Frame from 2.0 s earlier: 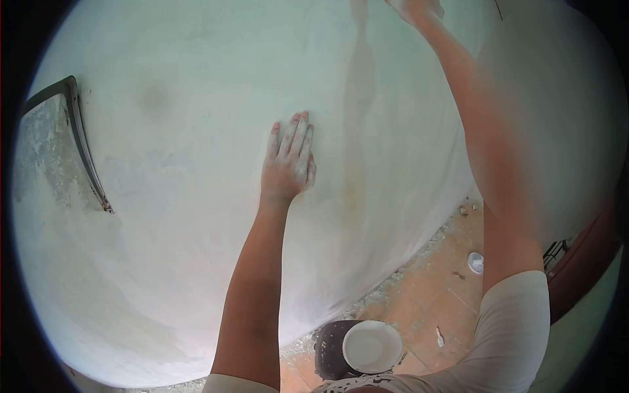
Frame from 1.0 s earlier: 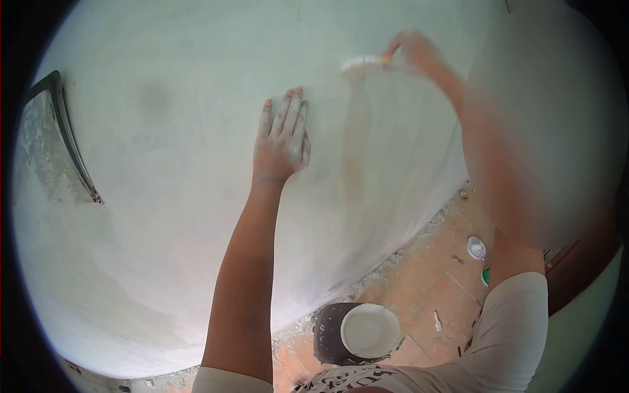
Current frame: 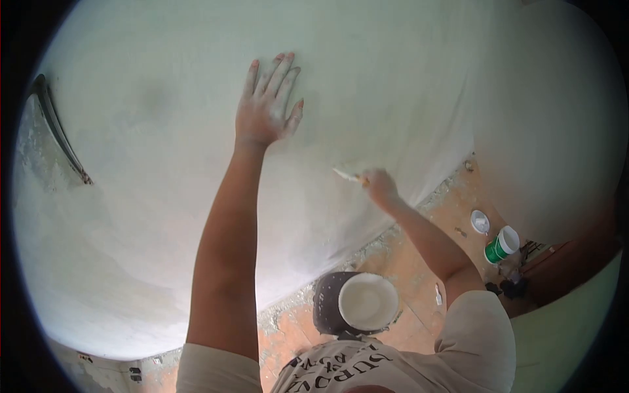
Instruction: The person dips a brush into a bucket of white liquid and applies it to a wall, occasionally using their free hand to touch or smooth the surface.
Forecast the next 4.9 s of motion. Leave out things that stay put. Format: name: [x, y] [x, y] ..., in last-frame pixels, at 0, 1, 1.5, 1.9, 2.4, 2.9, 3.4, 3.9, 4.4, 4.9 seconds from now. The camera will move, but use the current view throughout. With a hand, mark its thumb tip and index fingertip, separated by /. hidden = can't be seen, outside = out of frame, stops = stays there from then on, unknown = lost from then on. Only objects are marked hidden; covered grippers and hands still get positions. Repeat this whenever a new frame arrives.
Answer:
paint-covered brush with yellow handle: [354, 178] [326, 192] [339, 157] [343, 76] [321, 206] [344, 154] [334, 179] [335, 207] [331, 122] [317, 147]
left hand: [295, 97]/[297, 68] [325, 282]/[320, 266] [338, 262]/[334, 246] [319, 249]/[321, 230] [297, 250]/[303, 231] [292, 257]/[300, 239] [316, 261]/[321, 249] [337, 269]/[338, 253] [326, 261]/[330, 243] [318, 257]/[325, 237]
right hand: [361, 179]/[363, 180] [333, 211]/[330, 197] [352, 152]/[346, 145] [357, 101]/[353, 99] [327, 218]/[329, 211] [351, 144]/[353, 157] [338, 183]/[332, 196] [338, 208]/[338, 221] [340, 122]/[338, 140] [327, 175]/[328, 151]

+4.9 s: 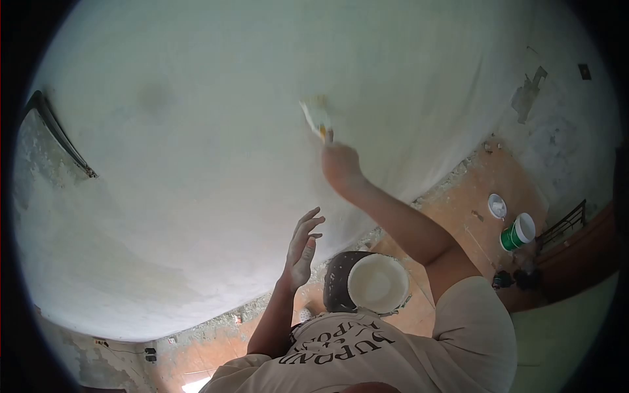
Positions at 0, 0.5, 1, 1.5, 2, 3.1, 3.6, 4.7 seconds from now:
paint-covered brush with yellow handle: [318, 125] [336, 117] [340, 7] [327, 138] [331, 189] [307, 93] [307, 39] [355, 199]
left hand: [313, 240]/[323, 218] [297, 230]/[310, 207] [290, 215]/[310, 189] [317, 189]/[330, 178] [340, 208]/[352, 209] [319, 114]/[319, 111] [311, 54]/[322, 61] [361, 215]/[366, 215]
right hand: [329, 153]/[330, 129] [353, 117]/[347, 109] [357, 23]/[357, 16] [338, 159]/[338, 149] [337, 214]/[343, 206] [357, 210]/[357, 205] [367, 217]/[364, 217] [376, 220]/[374, 216]

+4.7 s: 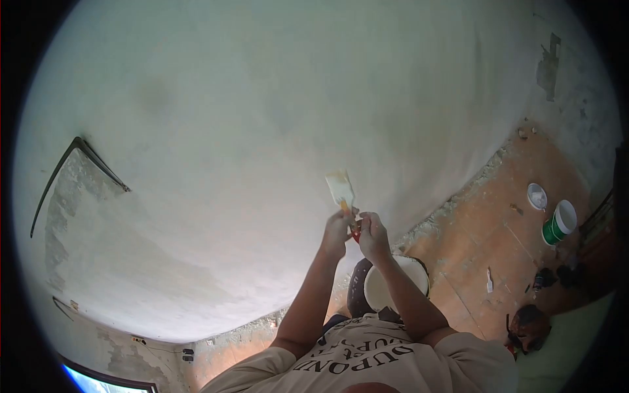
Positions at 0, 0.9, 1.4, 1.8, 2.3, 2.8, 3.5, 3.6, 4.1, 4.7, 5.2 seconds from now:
paint-covered brush with yellow handle: [343, 197] [277, 61] [292, 100] [274, 53] [255, 36] [310, 107] outside outside [336, 134] [291, 56] [331, 169]
left hand: [350, 212]/[357, 213] [232, 89]/[219, 72] [235, 88]/[222, 72] [234, 89]/[224, 72] [235, 91]/[226, 74] [238, 92]/[230, 75] [237, 93]/[230, 77] [236, 93]/[231, 77] [290, 182]/[290, 162] [317, 259]/[321, 238] [322, 262]/[326, 240]
right hand: [366, 216]/[365, 213] [291, 85]/[293, 65] [312, 123]/[306, 97] [289, 37]/[284, 35] [277, 60]/[279, 52] [325, 108]/[323, 105] outside outside [348, 141]/[346, 137] [300, 65]/[309, 65] [335, 172]/[338, 189]

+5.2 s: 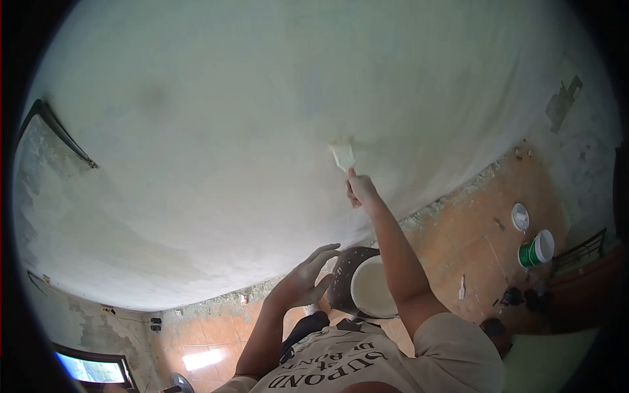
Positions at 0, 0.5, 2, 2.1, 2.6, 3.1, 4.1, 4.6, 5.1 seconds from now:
paint-covered brush with yellow handle: [346, 161] [351, 152] [359, 236] [366, 263] [378, 284] [378, 285] [364, 282] stops
left hand: [333, 277]/[341, 253] [320, 263]/[330, 241] [333, 269]/[345, 262] [333, 278]/[347, 273] [354, 284]/[365, 278] [368, 298]/[375, 294] [347, 295]/[351, 289] [347, 293]/[351, 287] [345, 299]/[348, 292]
right hand: [349, 165]/[349, 185] [358, 150]/[358, 168] [358, 242]/[361, 238] [363, 269]/[365, 272] [380, 289]/[378, 296] [378, 288]/[378, 292] [360, 289]/[362, 290] [361, 284]/[361, 280] [364, 285]/[367, 285]

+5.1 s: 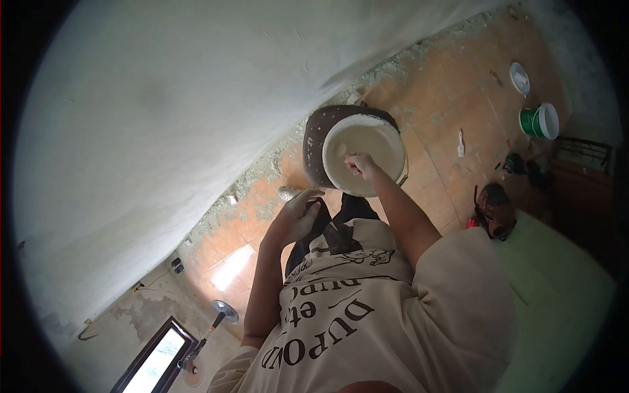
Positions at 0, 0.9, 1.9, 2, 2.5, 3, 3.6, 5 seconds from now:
paint-covered brush with yellow handle: [345, 154] [312, 109] [245, 71] [257, 83] [149, 21] [246, 39] [220, 40] [200, 32]
left hand: [318, 206]/[320, 193] [316, 192]/[323, 170] [232, 198]/[231, 176] [229, 197]/[229, 176] [220, 194]/[221, 172] [229, 189]/[233, 172] [246, 191]/[253, 174] [244, 190]/[251, 175]
right hand: [346, 161]/[349, 161] [325, 147]/[319, 129] [254, 89]/[259, 86] [262, 101]/[267, 100] [168, 8]/[179, 35] [253, 42]/[259, 63] [220, 35]/[240, 59] [204, 18]/[224, 46]

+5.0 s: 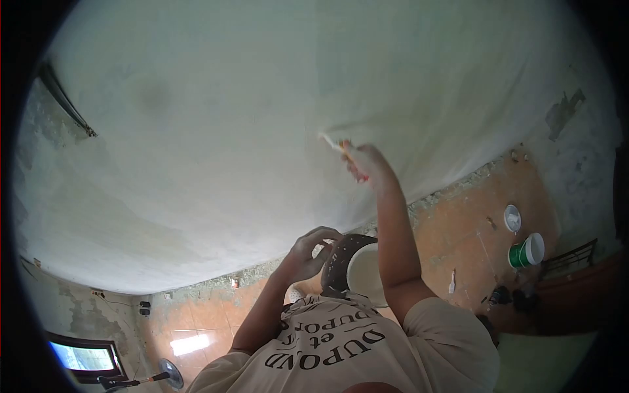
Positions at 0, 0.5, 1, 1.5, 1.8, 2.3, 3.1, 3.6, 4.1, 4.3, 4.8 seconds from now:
paint-covered brush with yellow handle: [338, 146] [336, 93] [330, 196] [338, 117] [327, 181] [330, 191] [335, 201] [354, 163] [344, 181] [342, 198] [348, 175]
left hand: [330, 246]/[341, 237] [321, 243]/[331, 233] [308, 247]/[318, 239] [305, 246]/[314, 239] [302, 250]/[312, 242] [303, 251]/[313, 244] [307, 258]/[316, 250] [321, 256]/[330, 246] [320, 257]/[328, 248] [319, 259]/[326, 250] [337, 261]/[346, 251]
right hand: [344, 141]/[346, 162] [342, 122]/[346, 106] [338, 203]/[338, 204] [344, 140]/[346, 142] [330, 194]/[331, 194] [330, 195]/[329, 205] [339, 203]/[340, 216] [363, 164]/[362, 185] [346, 183]/[340, 195] [345, 198]/[341, 214] [352, 167]/[351, 184]

